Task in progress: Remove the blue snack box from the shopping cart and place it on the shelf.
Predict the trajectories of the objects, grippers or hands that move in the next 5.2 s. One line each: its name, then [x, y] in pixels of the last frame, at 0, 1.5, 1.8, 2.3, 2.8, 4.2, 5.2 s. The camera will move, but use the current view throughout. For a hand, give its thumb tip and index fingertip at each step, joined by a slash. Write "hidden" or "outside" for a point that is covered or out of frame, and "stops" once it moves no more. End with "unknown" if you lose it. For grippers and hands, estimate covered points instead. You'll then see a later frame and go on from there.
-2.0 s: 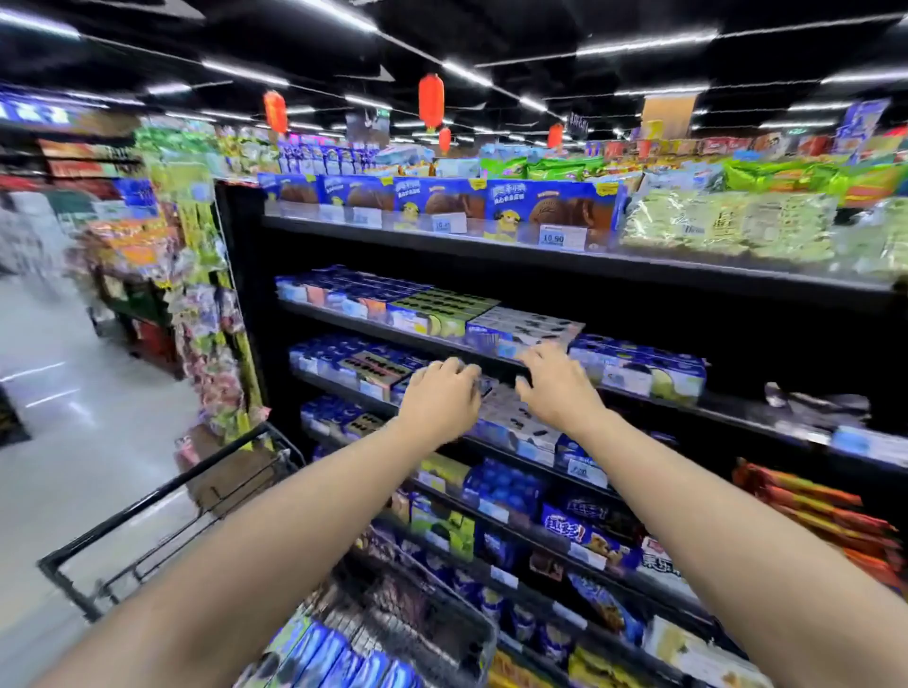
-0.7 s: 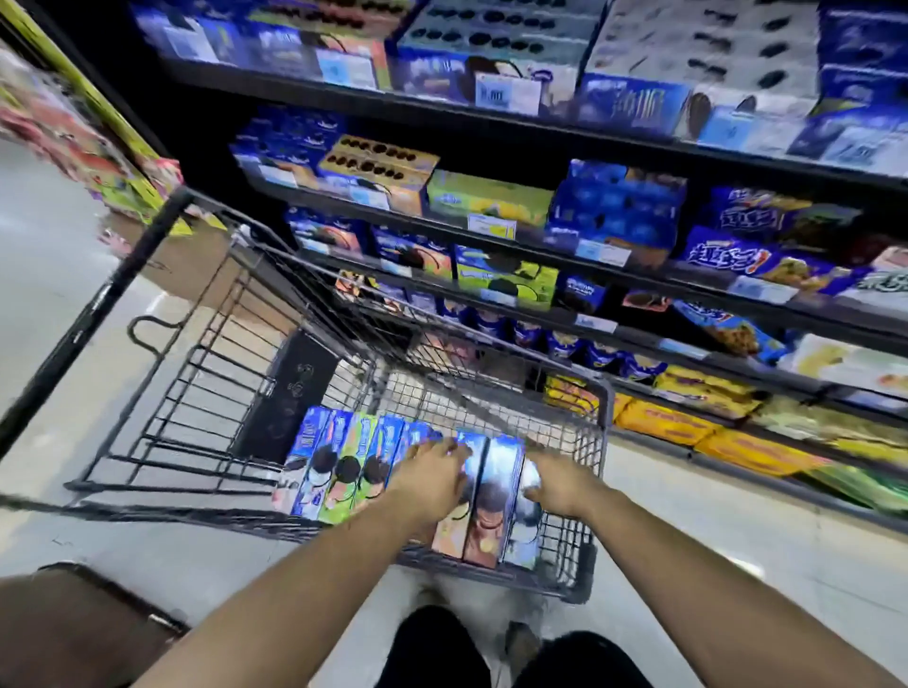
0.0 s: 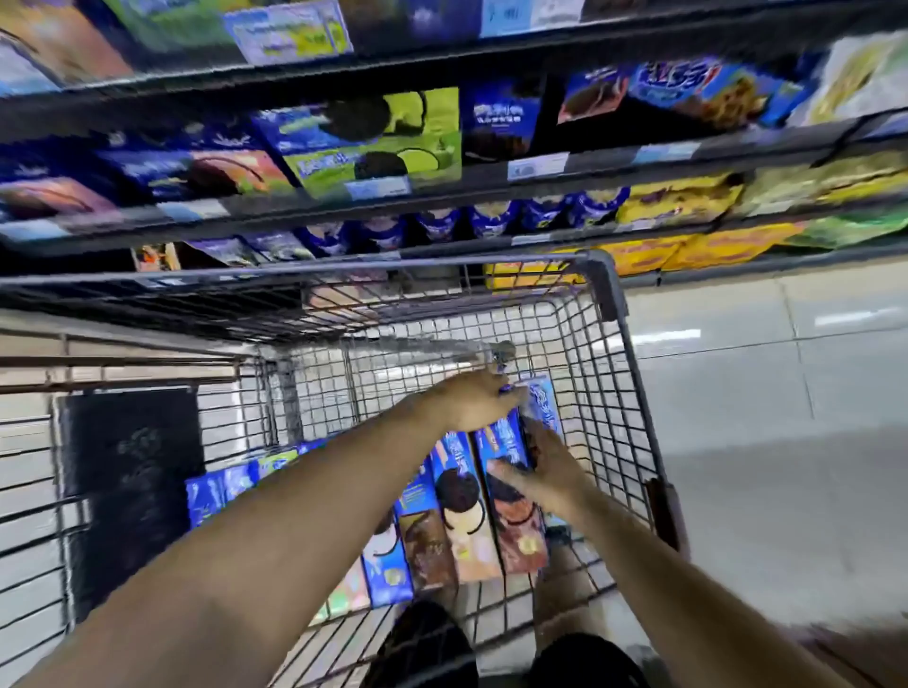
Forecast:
blue and reddish-brown Oreo boxes: [511, 491] [213, 481] outside outside outside outside outside
left hand: [527, 392]/[505, 396] [39, 403]/[93, 379] outside outside outside outside [458, 424]/[446, 401]
right hand: [485, 465]/[499, 427] [247, 455]/[307, 422] outside/[35, 313] outside outside outside [450, 484]/[480, 452]

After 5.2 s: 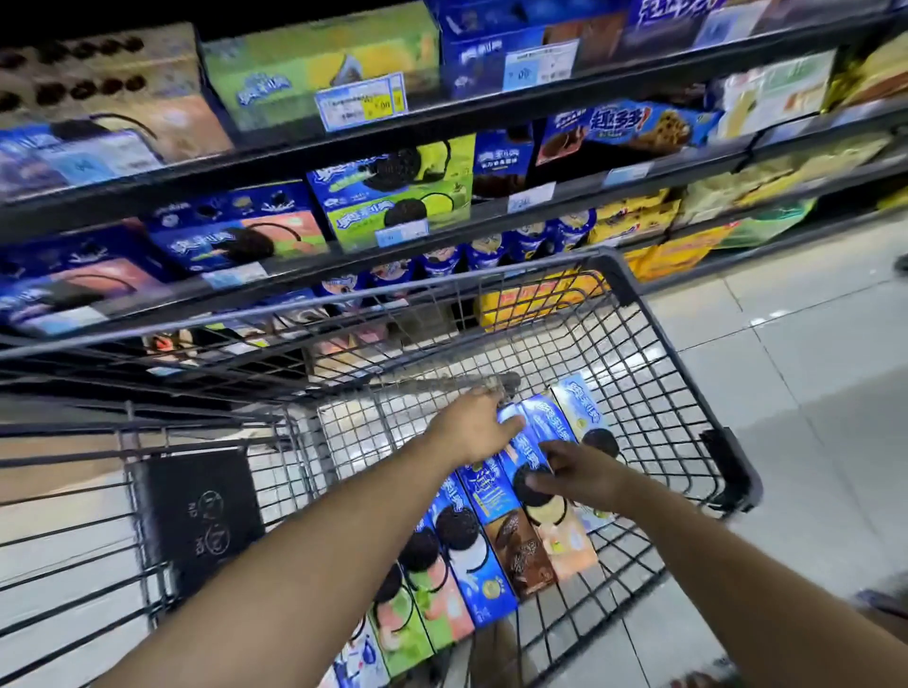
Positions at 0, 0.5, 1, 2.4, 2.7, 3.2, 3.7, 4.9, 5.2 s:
blue and peach Oreo boxes: [546, 499] [546, 493] [545, 494] [147, 222] [125, 102] [126, 62] [82, 68] [90, 79] [90, 79]
left hand: [523, 420]/[501, 407] [532, 431]/[522, 399] [536, 430]/[529, 399] [33, 310]/outside [29, 193]/outside [17, 110]/outside [6, 156]/outside [470, 449]/[467, 438] [502, 441]/[491, 435]
right hand: [527, 481]/[540, 451] [522, 473]/[537, 446] [519, 492]/[512, 455] [203, 247]/[260, 164] [197, 150]/[221, 24] [169, 88]/outside [147, 89]/outside [498, 477]/[502, 451] [504, 510]/[499, 491]

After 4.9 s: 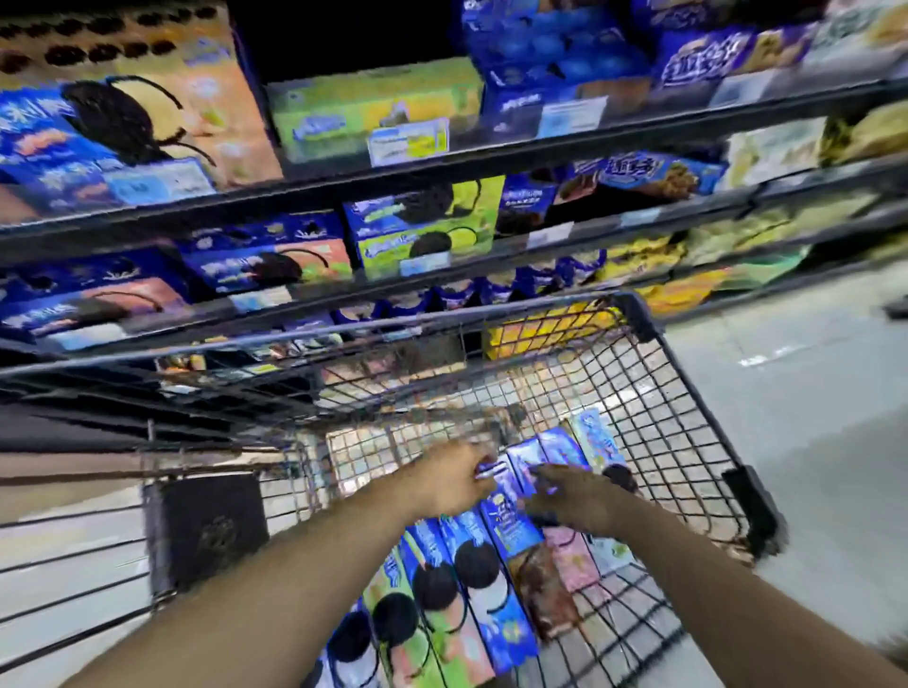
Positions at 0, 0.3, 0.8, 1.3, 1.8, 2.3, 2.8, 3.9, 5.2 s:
blue and brown Oreo Thins boxes: [525, 550] [527, 556] [530, 558] [549, 510] [510, 382] [620, 257] [646, 60] [588, 24] [588, 24]
left hand: [493, 480]/[488, 468] [524, 472]/[510, 466] [543, 466]/[526, 471] [540, 440]/[516, 425] [464, 344]/[459, 354] [559, 240]/[526, 224] [578, 142]/[563, 66] [508, 110]/[474, 87] [417, 524]/[400, 487]
right hand: [522, 509]/[523, 482] [527, 545]/[519, 524] [517, 537]/[515, 514] [531, 484]/[526, 459] [583, 419]/[563, 424] [681, 273]/[645, 268] [713, 69]/[692, 28] [661, 80]/[662, 66] [429, 510]/[450, 493]

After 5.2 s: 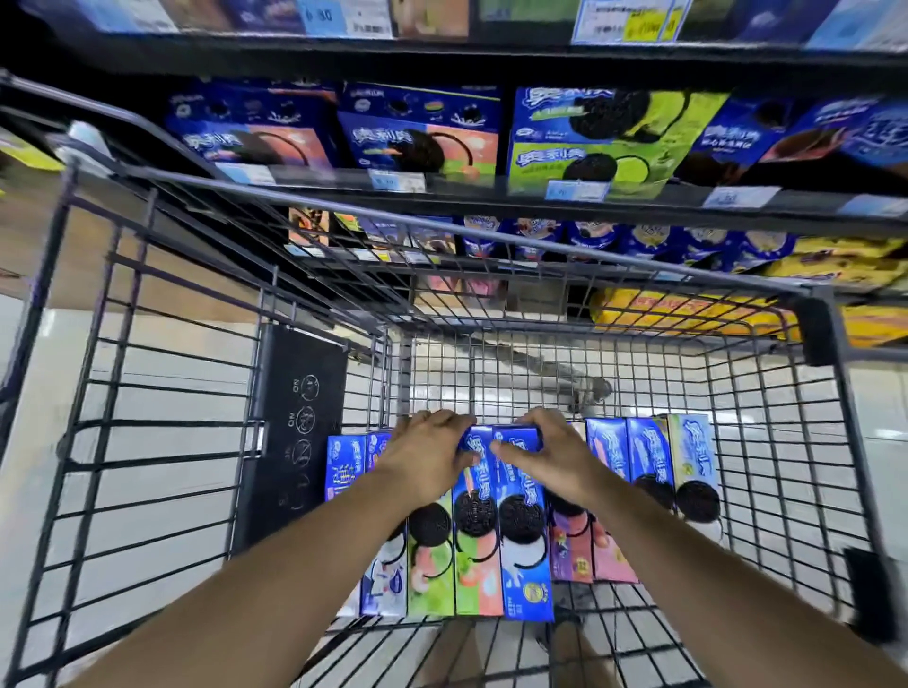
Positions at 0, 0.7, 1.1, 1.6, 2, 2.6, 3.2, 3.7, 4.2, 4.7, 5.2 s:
blue original Oreo boxes: [522, 525] [578, 531] hidden hidden hidden hidden hidden outside stops
left hand: [476, 452]/[470, 412] [541, 393]/[514, 359] [695, 193]/[558, 264] unknown
right hand: [494, 444]/[516, 437] [543, 517]/[547, 420] unknown

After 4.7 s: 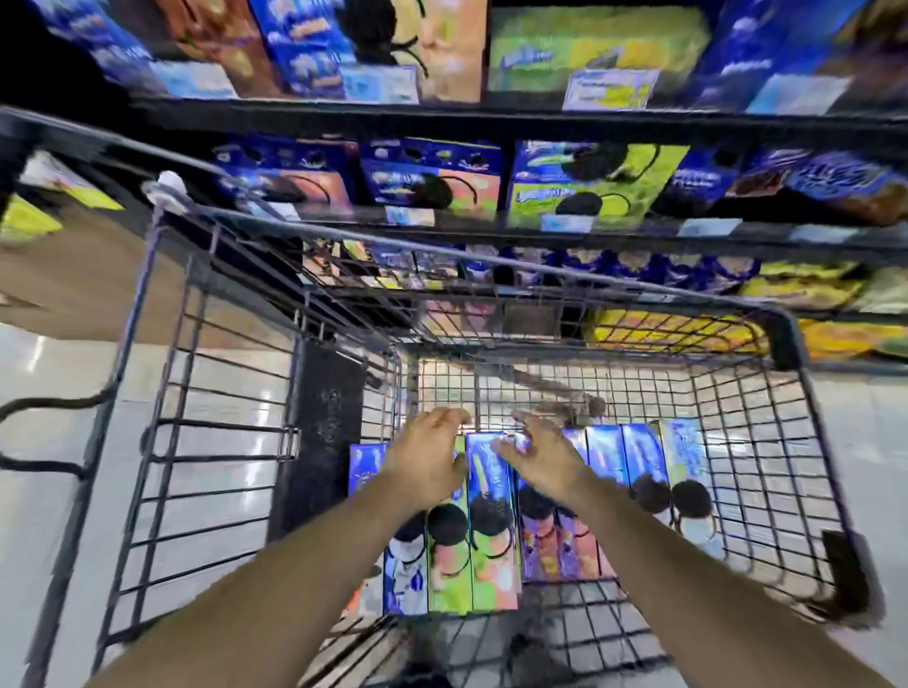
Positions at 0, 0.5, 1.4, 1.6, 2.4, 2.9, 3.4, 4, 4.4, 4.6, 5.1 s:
blue, pink and green Oreo boxes: [492, 522] [490, 522] [519, 487] [557, 439] hidden hidden outside outside outside outside outside
left hand: [461, 456]/[464, 423] [452, 479]/[442, 420] [486, 381]/[474, 362] [495, 317]/[494, 331] unknown
right hand: [492, 441]/[513, 415] [467, 442]/[488, 443] [505, 511]/[496, 443] [541, 468]/[505, 405] unknown

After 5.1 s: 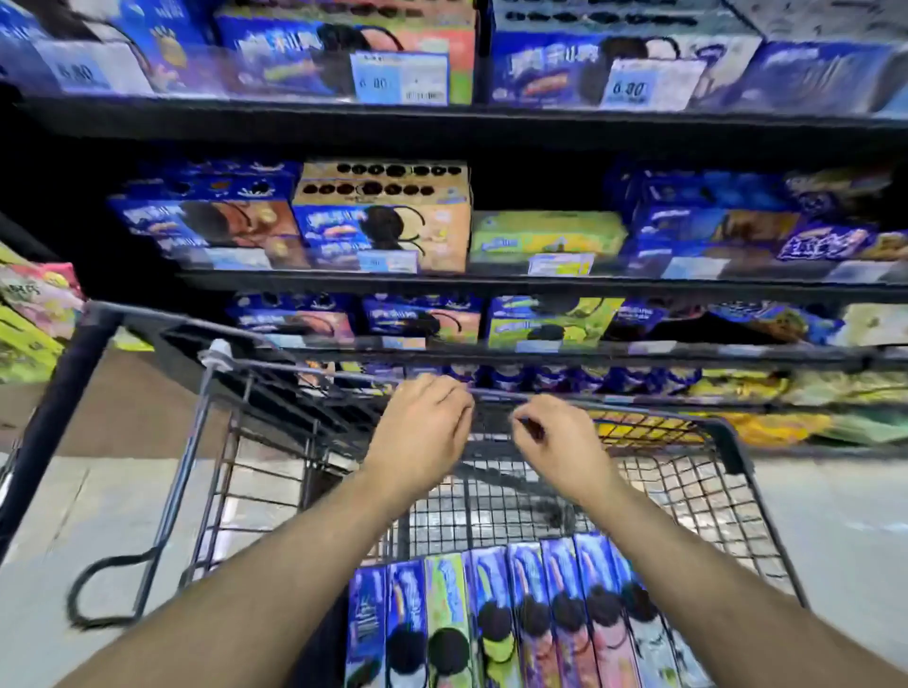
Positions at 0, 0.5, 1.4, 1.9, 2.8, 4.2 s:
green and blue Oreo boxes: [450, 638] [450, 638] [449, 653] [481, 507] outside outside
left hand: [466, 411]/[464, 410] [405, 605]/[404, 546] [390, 604]/[400, 544] [449, 415]/[439, 398] [311, 73]/[293, 29] outside
right hand: [519, 428]/[514, 430] [431, 568]/[446, 535] [429, 672]/[469, 586] [461, 525]/[447, 478] [558, 94]/outside outside

